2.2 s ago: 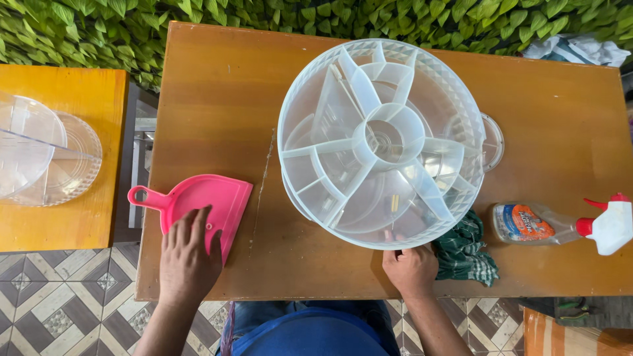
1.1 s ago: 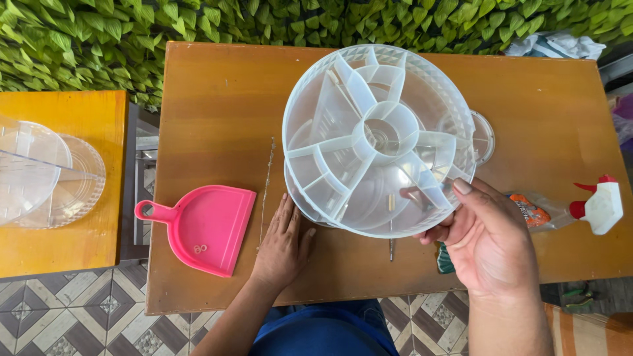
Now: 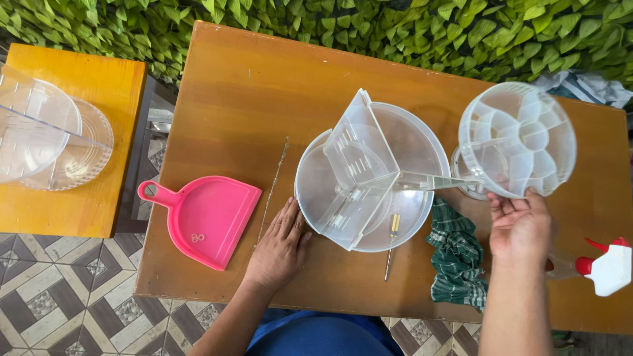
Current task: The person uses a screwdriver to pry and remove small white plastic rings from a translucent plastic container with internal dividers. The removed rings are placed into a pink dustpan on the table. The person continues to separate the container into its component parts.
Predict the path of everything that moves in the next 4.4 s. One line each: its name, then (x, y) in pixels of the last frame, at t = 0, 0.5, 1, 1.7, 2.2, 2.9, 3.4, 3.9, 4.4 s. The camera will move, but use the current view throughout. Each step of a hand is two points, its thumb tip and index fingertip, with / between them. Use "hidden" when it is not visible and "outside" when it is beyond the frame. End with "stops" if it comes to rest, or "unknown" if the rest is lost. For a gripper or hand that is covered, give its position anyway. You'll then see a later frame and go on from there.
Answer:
round translucent compartment tray: (517, 139) (492, 162) (487, 158) (456, 149) stops
translucent organizer stand with three dividers: (368, 178) (368, 178) (368, 178) (368, 178) (368, 178) (360, 195) (363, 194) (369, 189) (368, 189)
left hand: (308, 234)/(303, 203) (306, 233)/(301, 204) (306, 233)/(302, 206) (306, 236)/(303, 206) (305, 244)/(309, 223) (322, 258)/(325, 239) (337, 246)/(336, 220) (360, 232)/(360, 230) (356, 229)/(347, 236)
right hand: (535, 189)/(518, 178) (507, 194)/(493, 192) (495, 197)/(495, 197) (482, 188)/(491, 184) (388, 253)/(395, 252) (421, 233)/(395, 215) (394, 231)/(389, 221) (390, 229)/(381, 225) (392, 229)/(382, 228)

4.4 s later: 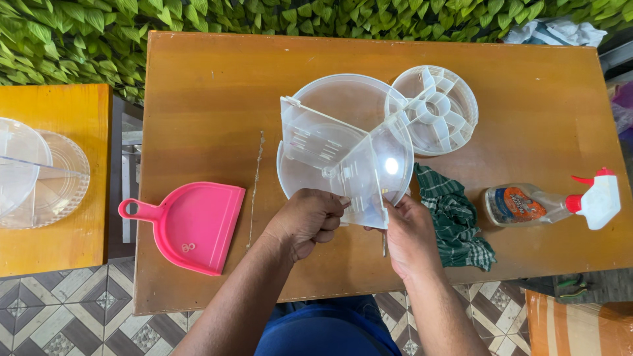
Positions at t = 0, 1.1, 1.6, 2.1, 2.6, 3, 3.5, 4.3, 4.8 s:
translucent organizer stand with three dividers: (346, 155) (346, 155) (345, 156) (345, 149) (347, 146) (347, 144) (345, 142) (348, 142) (343, 146)
small white plastic ring: (345, 203) hidden hidden (196, 217) stops
left hand: (345, 201)/(338, 209) (212, 222)/(207, 222) (199, 221)/(187, 215) (347, 180)/(343, 167) (335, 171)/(338, 176) (340, 171)/(327, 177) (334, 162)/(340, 172) (336, 165)/(338, 168) (255, 211)/(250, 209)
right hand: (381, 195)/(371, 197) (385, 196)/(379, 190) (384, 197)/(376, 192) (378, 192)/(368, 187) (374, 189)/(366, 184) (376, 189)/(368, 185) (372, 186)/(365, 188) (370, 186)/(364, 186) (387, 184)/(379, 199)

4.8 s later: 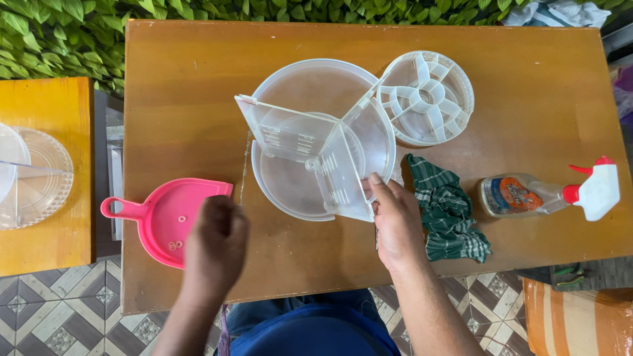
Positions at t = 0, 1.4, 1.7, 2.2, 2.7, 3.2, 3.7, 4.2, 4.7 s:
translucent organizer stand with three dividers: (324, 143) (346, 146) (338, 138) (336, 139) (332, 137) stops
yellow-handled screwdriver: hidden (432, 181) (410, 133) (401, 119) (399, 119) (394, 117) (386, 127) (390, 120) (389, 102)
left hand: (241, 209)/(236, 208) (363, 115)/(342, 78) (346, 112)/(346, 92) (345, 120)/(335, 129) (338, 125)/(346, 100) (341, 123)/(350, 97) (341, 128)/(349, 106) (336, 129)/(343, 114) (338, 128)/(343, 119)
right hand: (377, 178)/(369, 194) (429, 196)/(429, 184) (407, 140)/(401, 124) (400, 127)/(390, 111) (400, 128)/(389, 111) (401, 128)/(385, 111) (387, 135)/(373, 122) (388, 124)/(374, 118) (373, 113)/(374, 107)

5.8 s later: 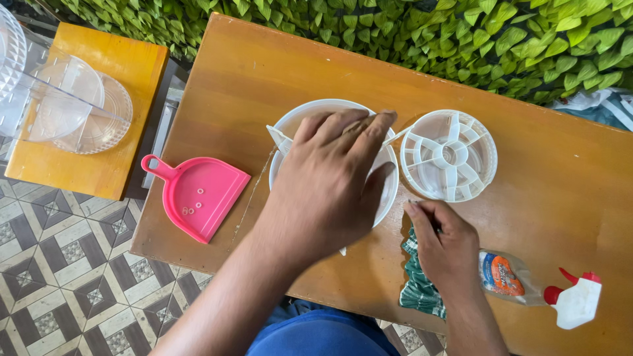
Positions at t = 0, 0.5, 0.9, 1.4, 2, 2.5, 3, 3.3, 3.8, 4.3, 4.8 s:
translucent organizer stand with three dividers: (336, 170) (336, 170) (336, 170) (336, 170) (334, 180) (336, 177) (336, 176) (331, 173) (339, 169) (334, 188) (331, 191)
yellow-handled screwdriver: (428, 221) (384, 266) (355, 297) (351, 287) (389, 256) (393, 253) (397, 250) (393, 248) (398, 259) (392, 261) (387, 255)
translucent fan-shaped shelf: (372, 197) (372, 197) (372, 197) (372, 197) (371, 195) (381, 193) (384, 191) (382, 179) (388, 207) (381, 210) (392, 198)
left hand: (381, 171)/(381, 122) (323, 277)/(330, 293) (315, 290)/(315, 299) (246, 242)/(250, 239) (216, 189)/(216, 180) (274, 167)/(285, 146) (271, 171)/(243, 132) (354, 269)/(360, 226) (365, 264)/(366, 211) (357, 172)/(352, 177) (348, 170)/(347, 168)
right hand: (409, 210)/(410, 212) (328, 297)/(339, 296) (312, 303)/(332, 306) (320, 281)/(339, 292) (398, 212)/(385, 217) (385, 217)/(380, 224) (389, 213)/(381, 220) (385, 210)/(377, 213) (396, 224)/(389, 230) (385, 222)/(379, 230) (392, 217)/(386, 226)

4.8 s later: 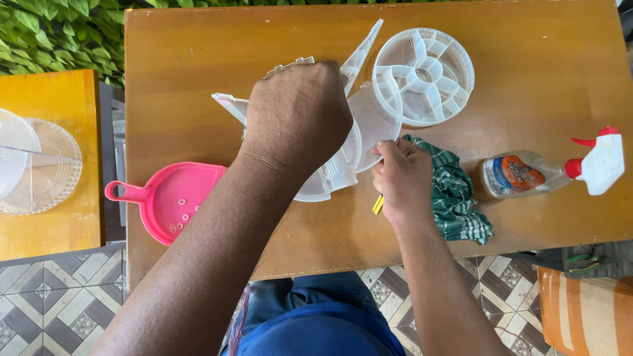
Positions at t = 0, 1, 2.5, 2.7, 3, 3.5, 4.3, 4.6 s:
translucent organizer stand with three dividers: (315, 136) (313, 142) (319, 149) (317, 148) (316, 149) (305, 145) stops
yellow-handled screwdriver: (390, 183) (424, 199) (334, 65) (346, 62) (379, 72) (438, 199) (426, 210) (418, 217)
translucent fan-shaped shelf: (376, 124) (395, 178) (400, 165) stops
translucent fan-shaped shelf: (289, 67) (289, 67) (278, 66) (289, 66) (320, 49) (391, 143) (401, 153) (400, 147)
left hand: (323, 99)/(322, 99) (259, 194)/(253, 186) (275, 178)/(269, 183) (274, 178)/(269, 183) (274, 179)/(268, 183) (270, 176)/(269, 183) stops
right hand: (382, 145)/(379, 156) (407, 186)/(421, 189) (308, 85)/(328, 56) (318, 86)/(341, 61) (351, 67)/(363, 59) (425, 187)/(426, 180) (409, 206)/(407, 189) (398, 209)/(401, 196)

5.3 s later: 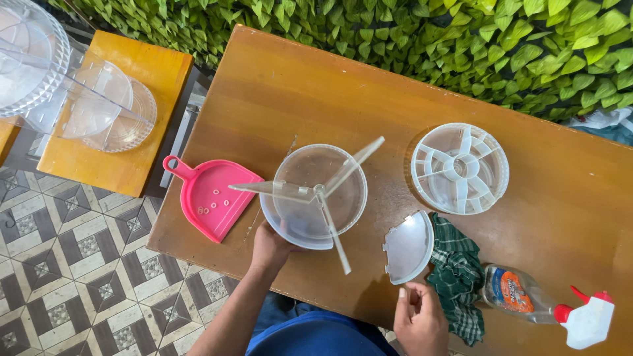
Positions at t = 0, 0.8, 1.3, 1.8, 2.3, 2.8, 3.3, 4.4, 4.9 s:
translucent organizer stand with three dividers: (316, 193) (336, 179) (327, 176) (331, 176) (335, 175) (338, 172) (339, 168) (346, 169) (342, 173)
yellow-handled screwdriver: (412, 302) (392, 293) (373, 228) (387, 227) (396, 234) (407, 241) (362, 224) (355, 210) (351, 208)
left hand: (287, 215)/(295, 217) (276, 190)/(278, 201) (299, 209)/(295, 212) (293, 201)/(289, 215) (321, 216)/(319, 223) (334, 187)/(339, 188) (342, 177)/(345, 183) (342, 168)/(355, 151) (335, 175)/(352, 160)
right hand: (402, 291)/(408, 287) (385, 291)/(370, 295) (363, 213)/(361, 217) (384, 208)/(374, 209) (372, 203)/(368, 205) (406, 242)/(402, 239) (356, 217)/(358, 212) (349, 209)/(351, 209) (346, 205)/(344, 201)

